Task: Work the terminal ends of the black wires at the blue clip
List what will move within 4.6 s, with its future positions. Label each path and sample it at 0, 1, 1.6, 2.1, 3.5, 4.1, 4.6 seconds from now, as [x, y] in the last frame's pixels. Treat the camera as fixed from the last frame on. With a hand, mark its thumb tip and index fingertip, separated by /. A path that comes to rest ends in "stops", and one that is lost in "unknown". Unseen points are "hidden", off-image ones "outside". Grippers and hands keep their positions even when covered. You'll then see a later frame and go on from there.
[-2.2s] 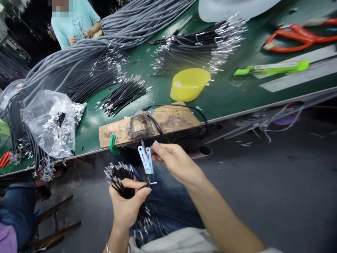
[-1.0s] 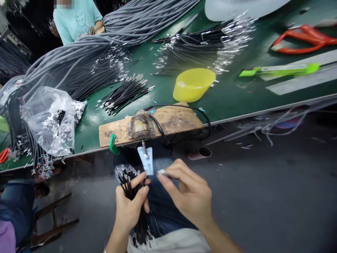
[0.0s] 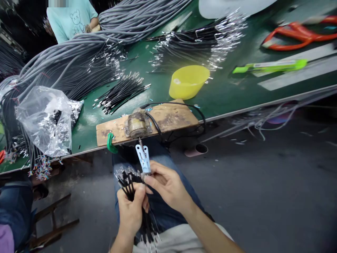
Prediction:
bundle of short black wires: [139, 207] [131, 195] [139, 206] [139, 205] [137, 206] [136, 206] [141, 208]
left hand: [143, 182]/[151, 198] [143, 184]/[145, 181] [148, 183]/[150, 191] [144, 181]/[147, 193] [147, 184]/[152, 183] [142, 184]/[148, 192] [152, 189]/[149, 201]
right hand: [142, 174]/[144, 182] [150, 171]/[151, 180] [148, 175]/[150, 184] [147, 178]/[149, 186] [144, 178]/[146, 182] [148, 177]/[144, 187] [150, 176]/[153, 186]

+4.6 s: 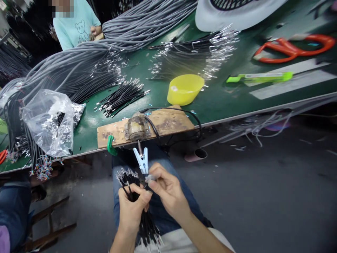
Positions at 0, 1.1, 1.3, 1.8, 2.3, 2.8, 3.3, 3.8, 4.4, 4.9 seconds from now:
bundle of short black wires: [139, 208] [127, 195] [129, 195] [133, 206] [138, 210] [139, 207] [134, 201] [134, 199] [128, 190] [129, 193]
left hand: [149, 189]/[147, 201] [142, 179]/[141, 181] [144, 180]/[142, 182] [143, 187]/[150, 190] [138, 187]/[143, 196] [143, 188]/[144, 199] [133, 178]/[136, 189] [149, 187]/[148, 187] [143, 181]/[141, 180] [143, 184]/[143, 184]
right hand: [148, 177]/[151, 187] [144, 148]/[134, 158] [147, 147]/[132, 154] [139, 185]/[140, 187] [143, 179]/[139, 188] [141, 177]/[145, 184] [144, 180]/[145, 182] [152, 184]/[144, 182] [144, 149]/[133, 159] [149, 152]/[138, 160]

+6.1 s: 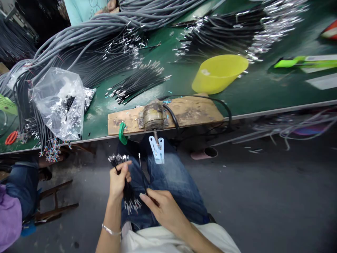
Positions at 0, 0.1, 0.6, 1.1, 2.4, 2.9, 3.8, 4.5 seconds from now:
bundle of short black wires: [126, 185] [131, 187] [141, 195] [145, 196] [143, 189] [137, 185] [142, 187] [139, 174]
light blue clip: [157, 150] [157, 150] [157, 150] [157, 150] [160, 147] [162, 147] [160, 147] [164, 145]
left hand: [128, 162]/[130, 161] [133, 166]/[137, 166] [149, 176]/[148, 187] [152, 175]/[154, 184] [160, 179]/[156, 179] [154, 175]/[151, 178] [157, 176]/[156, 180] [154, 167]/[157, 167]
right hand: [140, 193]/[150, 209] [138, 191]/[145, 206] [151, 168]/[148, 172] [156, 166]/[153, 174] [166, 170]/[158, 173] [169, 148]/[160, 154] [161, 169]/[159, 176] [166, 131]/[152, 143]

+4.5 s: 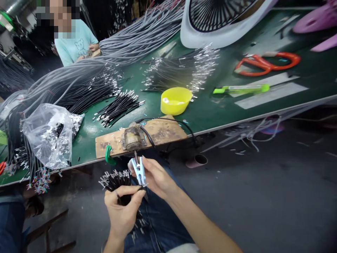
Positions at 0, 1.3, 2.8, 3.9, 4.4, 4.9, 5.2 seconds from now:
bundle of short black wires: [126, 200] [137, 224] [132, 207] [128, 197] [127, 205] [123, 208] [120, 210]
left hand: [140, 190]/[143, 190] [140, 198]/[147, 209] [149, 202]/[148, 201] [142, 191]/[142, 190] [126, 188]/[130, 191] [117, 187]/[120, 185] [110, 191]/[114, 187]
right hand: [141, 157]/[134, 168] [145, 186]/[141, 191] [146, 192]/[149, 196] [145, 153]/[132, 164] [139, 188]/[134, 198] [130, 241]/[125, 216] outside/[123, 220]

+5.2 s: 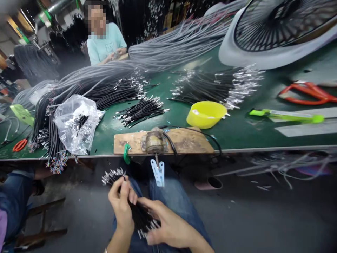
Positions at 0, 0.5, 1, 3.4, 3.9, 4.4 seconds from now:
left hand: [127, 183]/[131, 181] [112, 171]/[114, 168] [113, 175]/[117, 172] unknown
right hand: [139, 247]/[132, 215] outside/[128, 196] outside/[127, 200] [190, 113]/[199, 107] [192, 111]/[198, 107] [205, 102]/[207, 104]

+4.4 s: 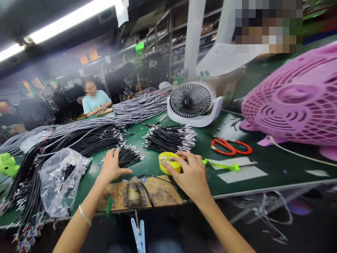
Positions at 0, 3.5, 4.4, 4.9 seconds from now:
left hand: [125, 168]/[119, 153] outside outside outside
right hand: [164, 161]/[168, 160] outside outside outside

